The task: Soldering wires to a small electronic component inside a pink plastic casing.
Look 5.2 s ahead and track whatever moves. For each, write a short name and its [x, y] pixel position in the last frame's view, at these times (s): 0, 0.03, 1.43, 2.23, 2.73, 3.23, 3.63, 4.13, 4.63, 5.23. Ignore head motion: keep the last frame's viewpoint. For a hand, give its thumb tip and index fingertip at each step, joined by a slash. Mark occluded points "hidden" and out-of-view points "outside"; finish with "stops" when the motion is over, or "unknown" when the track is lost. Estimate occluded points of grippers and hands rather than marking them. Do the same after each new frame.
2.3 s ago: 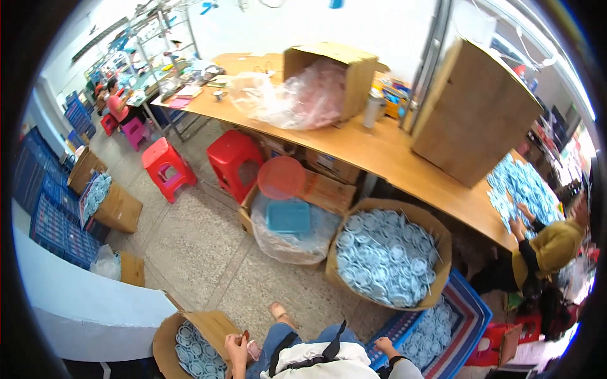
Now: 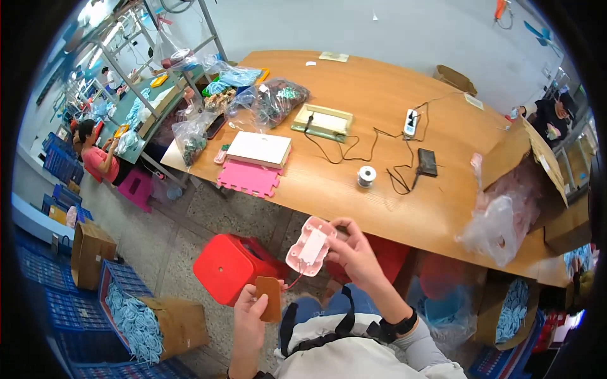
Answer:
pink plastic casing: [311, 246] [311, 240] [294, 201] [301, 201] [248, 174] [247, 146] [248, 143] [250, 149] stops
brown-backed circuit board with wires: [268, 298] [270, 293] hidden hidden [232, 193] [242, 175] [239, 167] [239, 169] [241, 169] hidden
left hand: [264, 296]/[267, 286] [266, 293]/[269, 283] [256, 271]/[258, 267] [260, 213]/[264, 212] [226, 208]/[235, 209] [238, 170]/[248, 172] [236, 164]/[243, 164] [238, 165]/[243, 168] [237, 167]/[242, 170] [237, 163]/[243, 164]
right hand: [328, 237]/[327, 227] [328, 229]/[327, 218] [306, 197]/[309, 197] [311, 197]/[314, 197] [258, 166]/[263, 164] [254, 139]/[257, 138] [255, 144]/[257, 138] [251, 158]/[249, 149] [251, 160]/[249, 153] [247, 161]/[246, 154]

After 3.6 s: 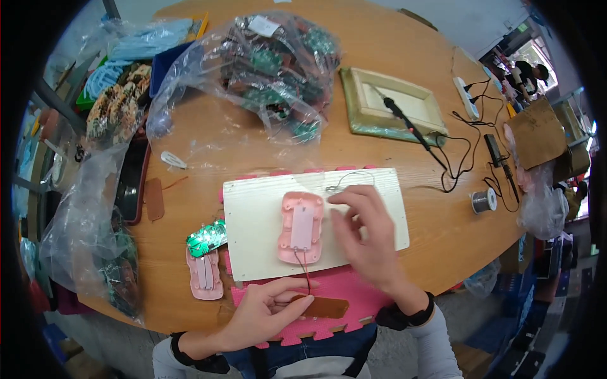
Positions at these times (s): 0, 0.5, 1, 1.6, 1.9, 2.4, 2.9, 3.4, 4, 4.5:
pink plastic casing: [301, 228] [304, 238] [302, 242] [306, 246] [308, 246] [307, 249] [308, 253] [311, 256] [311, 260] [319, 255]
brown-backed circuit board with wires: [322, 307] [327, 315] [332, 314] hidden hidden hidden hidden hidden hidden [296, 328]
left hand: [308, 305]/[315, 289] [312, 303]/[319, 296] [311, 307]/[318, 301] [304, 298]/[316, 289] [304, 297]/[317, 290] [302, 298]/[316, 296] [302, 296]/[316, 293] [302, 300]/[317, 296] [302, 299]/[315, 296] [297, 311]/[306, 305]
right hand: [331, 225]/[331, 209] [328, 265]/[323, 250] [327, 268]/[322, 258] [322, 277]/[315, 265] [324, 274]/[315, 261] [321, 277]/[314, 258] [323, 275]/[312, 260] [325, 274]/[314, 260] [319, 280]/[308, 270] [345, 266]/[353, 239]

